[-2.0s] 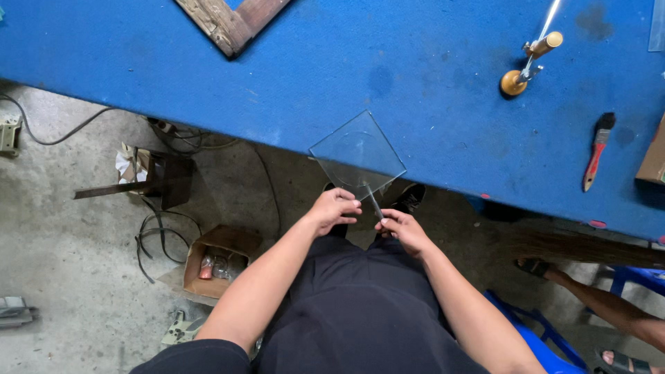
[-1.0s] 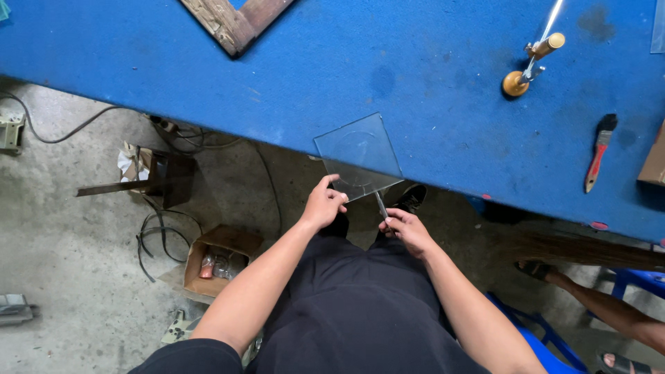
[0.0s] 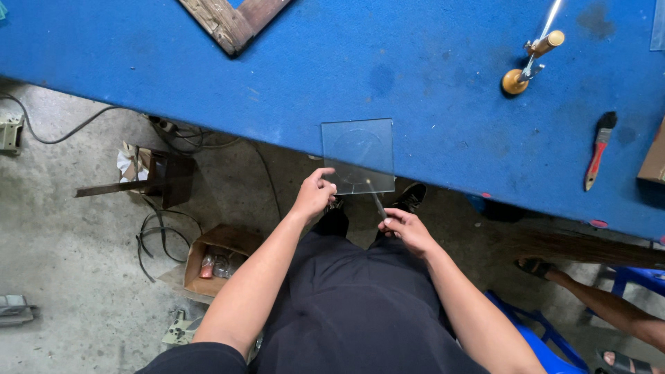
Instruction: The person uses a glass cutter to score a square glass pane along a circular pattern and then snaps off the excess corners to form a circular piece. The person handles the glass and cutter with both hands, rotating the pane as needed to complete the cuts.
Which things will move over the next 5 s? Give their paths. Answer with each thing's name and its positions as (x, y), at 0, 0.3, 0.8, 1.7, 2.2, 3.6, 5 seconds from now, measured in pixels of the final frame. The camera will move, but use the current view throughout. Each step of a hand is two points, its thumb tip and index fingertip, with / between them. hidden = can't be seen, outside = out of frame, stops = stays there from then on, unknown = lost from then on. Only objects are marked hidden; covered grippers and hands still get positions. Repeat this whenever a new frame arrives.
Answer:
left hand: (334, 188)/(333, 172) (329, 180)/(327, 177) (352, 187)/(351, 187) (352, 187)/(352, 187) (352, 187)/(352, 188) (360, 187)/(359, 187) (350, 196)/(344, 190)

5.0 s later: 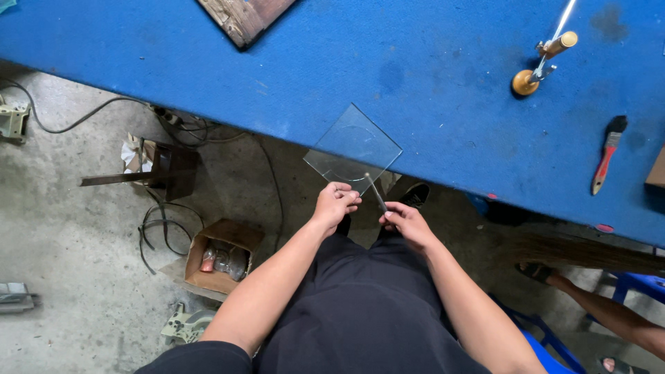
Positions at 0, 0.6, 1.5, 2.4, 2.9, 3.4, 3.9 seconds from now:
square glass pane: (352, 152) (354, 152) (352, 150) (356, 145) (403, 91) (413, 80) (408, 81)
pen-style glass cutter with brass ball end: (379, 198) (378, 200) (380, 196) (406, 209) (509, 186) (509, 128) (470, 133)
left hand: (354, 194)/(348, 187) (347, 194)/(342, 186) (338, 193)/(335, 184) (333, 175)/(333, 167) (384, 120)/(381, 111) (386, 94)/(383, 89) (419, 119)/(419, 118)
right hand: (385, 214)/(380, 205) (383, 215)/(379, 206) (384, 213)/(380, 204) (406, 229)/(402, 222) (487, 186)/(491, 173) (496, 117)/(492, 118) (444, 127)/(443, 121)

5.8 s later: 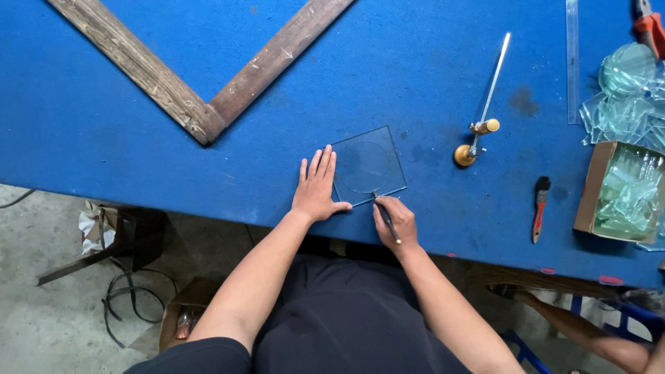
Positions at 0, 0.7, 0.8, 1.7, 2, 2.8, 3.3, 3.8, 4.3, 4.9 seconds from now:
square glass pane: (364, 166) (364, 166) (364, 166) (364, 166) (361, 167) (387, 178) (383, 172) stops
pen-style glass cutter with brass ball end: (387, 219) (387, 217) (387, 216) (433, 215) (401, 202) (426, 232) (423, 229) (422, 219) (410, 225) (401, 226)
left hand: (352, 208)/(334, 154) (351, 208)/(334, 154) (351, 208)/(334, 154) (352, 203)/(330, 151) (344, 184)/(311, 158) (385, 167)/(389, 129) (367, 218)/(349, 181) (365, 218)/(348, 178) (364, 211)/(347, 182) (363, 210)/(347, 183)
right hand: (375, 206)/(374, 202) (376, 205)/(375, 201) (376, 205)/(375, 200) (414, 195)/(412, 191) (404, 192)/(401, 179) (411, 217)/(414, 209) (415, 213)/(421, 205) (403, 208)/(404, 203) (394, 211)/(398, 205) (391, 213)/(392, 207)

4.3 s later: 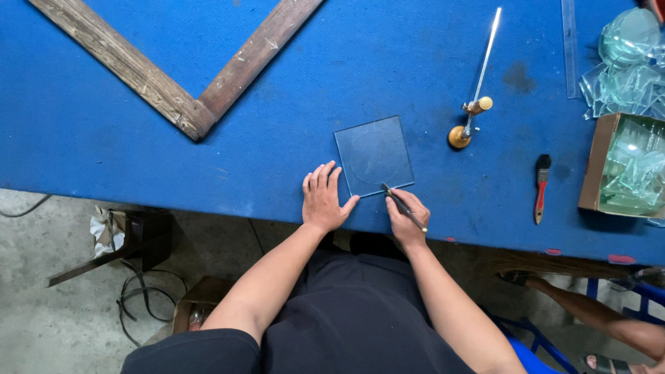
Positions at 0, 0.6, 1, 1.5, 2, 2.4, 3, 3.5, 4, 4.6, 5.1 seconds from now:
pen-style glass cutter with brass ball end: (404, 209) (395, 210) (396, 208) (398, 213) (423, 186) (398, 197) (424, 207) (395, 203) (387, 203) (387, 196) (403, 197)
left hand: (358, 198)/(339, 169) (356, 197)/(338, 170) (356, 197)/(338, 170) (356, 197)/(338, 169) (345, 190)/(332, 166) (348, 169)/(329, 146) (372, 199)/(338, 148) (352, 193)/(329, 151) (353, 191)/(333, 158) stops
right hand: (388, 196)/(390, 190) (384, 198)/(384, 192) (384, 196)/(384, 191) (387, 200)/(385, 195) (422, 178)/(418, 167) (397, 195)/(395, 181) (408, 194)/(412, 186) (383, 191)/(386, 183) (379, 190)/(380, 185) (377, 186)/(377, 182) (389, 188)/(388, 182)

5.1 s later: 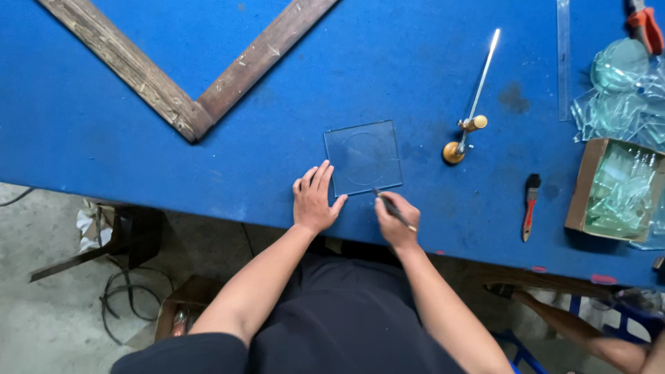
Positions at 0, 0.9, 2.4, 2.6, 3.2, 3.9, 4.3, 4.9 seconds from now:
square glass pane: (364, 158) (370, 163) (369, 165) (369, 165) (369, 165) (369, 165) (370, 166) (365, 204)
pen-style glass cutter with brass ball end: (395, 211) (399, 235) (380, 218) (379, 216) (379, 216) (453, 204) (487, 196) (440, 241)
left hand: (343, 199)/(330, 169) (347, 156)/(343, 121) (347, 203)/(338, 175) (347, 203)/(337, 175) (347, 203)/(337, 175) (341, 200)/(332, 172) (357, 172)/(355, 150) (371, 216)/(374, 188)
right hand: (381, 201)/(381, 196) (388, 219)/(390, 210) (372, 206)/(373, 200) (372, 205)/(372, 199) (372, 206)/(372, 199) (429, 200)/(429, 213) (469, 198)/(472, 212) (425, 249)/(421, 250)

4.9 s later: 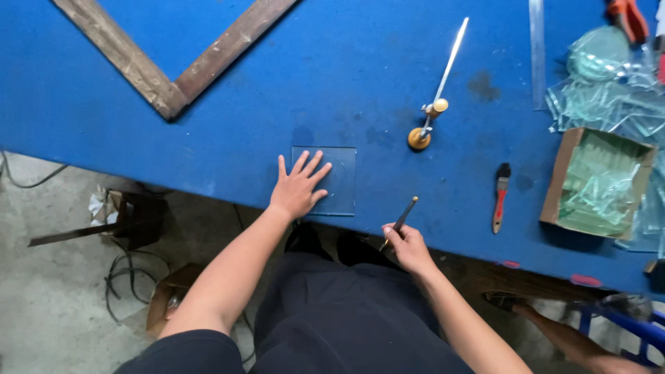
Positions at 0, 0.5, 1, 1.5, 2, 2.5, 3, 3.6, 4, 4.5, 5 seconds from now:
square glass pane: (323, 181) (302, 198) (312, 195) stops
pen-style glass cutter with brass ball end: (400, 222) (347, 248) (314, 250) (312, 251) (311, 258) (310, 250) (310, 255) (308, 251) (310, 255) (310, 249) (311, 255)
left hand: (327, 192)/(332, 165) (302, 206)/(304, 178) (282, 227)/(281, 227) stops
right hand: (384, 230)/(382, 232) (335, 257)/(338, 244) (308, 267)/(314, 265) (305, 262)/(306, 262) (304, 262)/(305, 263) (301, 260)/(303, 258) stops

